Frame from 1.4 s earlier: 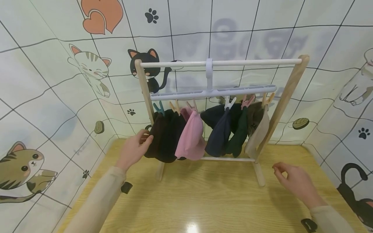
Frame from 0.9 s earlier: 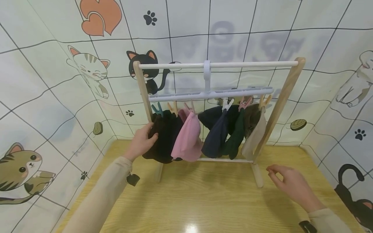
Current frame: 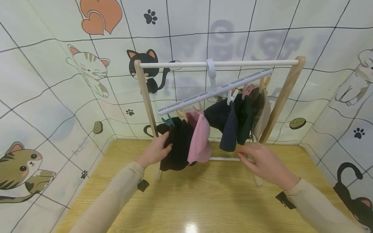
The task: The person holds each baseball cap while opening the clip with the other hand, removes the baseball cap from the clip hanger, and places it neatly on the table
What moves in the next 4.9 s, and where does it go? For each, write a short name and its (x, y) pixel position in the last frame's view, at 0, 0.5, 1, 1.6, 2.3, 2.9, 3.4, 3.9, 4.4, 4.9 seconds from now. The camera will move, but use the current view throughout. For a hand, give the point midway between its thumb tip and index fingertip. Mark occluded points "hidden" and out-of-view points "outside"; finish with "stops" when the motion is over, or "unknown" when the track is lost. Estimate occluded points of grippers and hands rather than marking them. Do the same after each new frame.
dark brown baseball cap: (169, 149) (172, 153) (173, 158) (177, 165) (179, 167) (175, 167) (169, 176) (160, 179) (158, 178) (156, 182)
left hand: (175, 142) (178, 148) (182, 151) (185, 156) (188, 155) (184, 160) (169, 166) (158, 170) (154, 168) (149, 168)
right hand: (238, 155) (209, 144) (193, 132) (185, 133) (178, 135) (176, 128) (166, 121) (162, 119) (173, 115) (191, 118)

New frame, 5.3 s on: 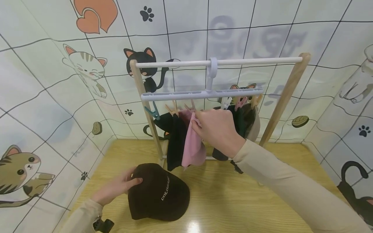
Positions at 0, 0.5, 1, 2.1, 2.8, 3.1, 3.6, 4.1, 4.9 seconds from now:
dark brown baseball cap: (158, 193) (172, 204) (168, 208) stops
black baseball cap: (175, 140) (175, 140) (175, 140) (175, 140) (176, 141) (177, 142) (183, 148) (186, 154) (188, 159)
left hand: (146, 173) (149, 188) (143, 187) (166, 160) (179, 134) (181, 136) (186, 141) (187, 147) (190, 152)
right hand: (203, 123) (209, 124) (210, 129) (217, 134) (214, 129) (203, 117) (184, 117) (182, 119) (183, 114)

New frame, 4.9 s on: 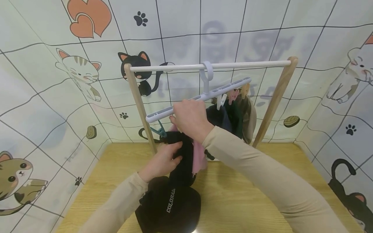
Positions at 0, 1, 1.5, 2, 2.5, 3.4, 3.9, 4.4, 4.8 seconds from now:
black baseball cap: (184, 160) (179, 186) (177, 193) (174, 199) (174, 201) (172, 204) stops
pink baseball cap: (198, 154) (198, 154) (198, 154) (198, 154) (198, 154) (198, 154) (198, 154) (190, 138) (189, 138)
left hand: (185, 153) (178, 169) (174, 174) (162, 181) (156, 187) (150, 172) (171, 150) (190, 130) (191, 126)
right hand: (178, 116) (177, 111) (184, 94) (186, 95) (187, 96) (186, 96) (181, 100) (181, 98) (181, 97)

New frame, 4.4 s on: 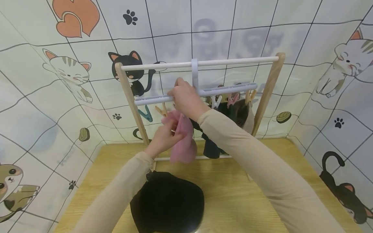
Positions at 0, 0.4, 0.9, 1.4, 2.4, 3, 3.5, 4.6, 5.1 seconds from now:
pink baseball cap: (184, 137) (183, 136) (181, 138) (181, 143) (180, 148) (187, 165) (186, 174) (177, 190) (176, 194)
lavender clip hanger: (196, 94) (196, 94) (194, 95) (193, 95) (194, 95) (193, 95) (190, 94) (190, 96) (185, 93)
left hand: (184, 129) (185, 125) (182, 129) (183, 134) (182, 138) (183, 147) (186, 159) (178, 176) (176, 182)
right hand: (173, 97) (173, 96) (183, 108) (178, 110) (180, 106) (179, 107) (173, 109) (217, 101) (222, 107)

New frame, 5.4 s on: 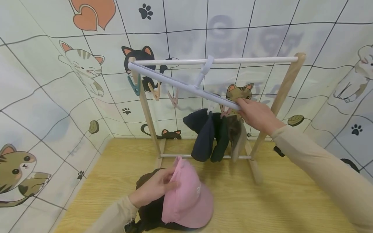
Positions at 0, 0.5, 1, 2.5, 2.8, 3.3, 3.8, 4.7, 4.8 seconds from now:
navy baseball cap: (203, 134) (203, 134) (203, 134) (203, 134) (203, 134) (203, 134) (214, 134) (209, 135) (209, 135)
lavender clip hanger: (196, 91) (201, 94) (207, 93) (209, 92) (208, 92) (203, 92) stops
left hand: (185, 177) (179, 187) (173, 188) (185, 157) (194, 148) (213, 128) (220, 119) (216, 119) (215, 119)
right hand: (240, 108) (254, 105) (265, 101) (271, 92) (271, 90) (263, 91) (263, 92) (255, 106) (254, 107)

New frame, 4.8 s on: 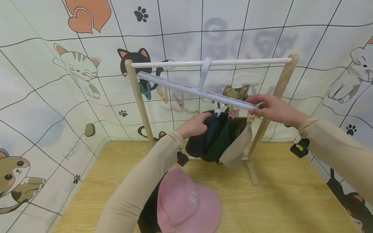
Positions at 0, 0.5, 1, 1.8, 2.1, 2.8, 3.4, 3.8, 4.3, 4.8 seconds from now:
navy baseball cap: (203, 137) (204, 138) (201, 139) (201, 140) (199, 140) (194, 153) (190, 151) (194, 153) (203, 166) (210, 184)
lavender clip hanger: (199, 93) (202, 92) (201, 90) (202, 89) (202, 89) (205, 88) (204, 87) (205, 88) (202, 95) (205, 95)
left hand: (212, 120) (212, 122) (211, 122) (209, 122) (208, 124) (201, 132) (193, 129) (195, 131) (202, 146) (206, 164)
right hand: (250, 108) (247, 107) (221, 110) (215, 106) (216, 105) (220, 106) (238, 112) (244, 117) (260, 99) (264, 93)

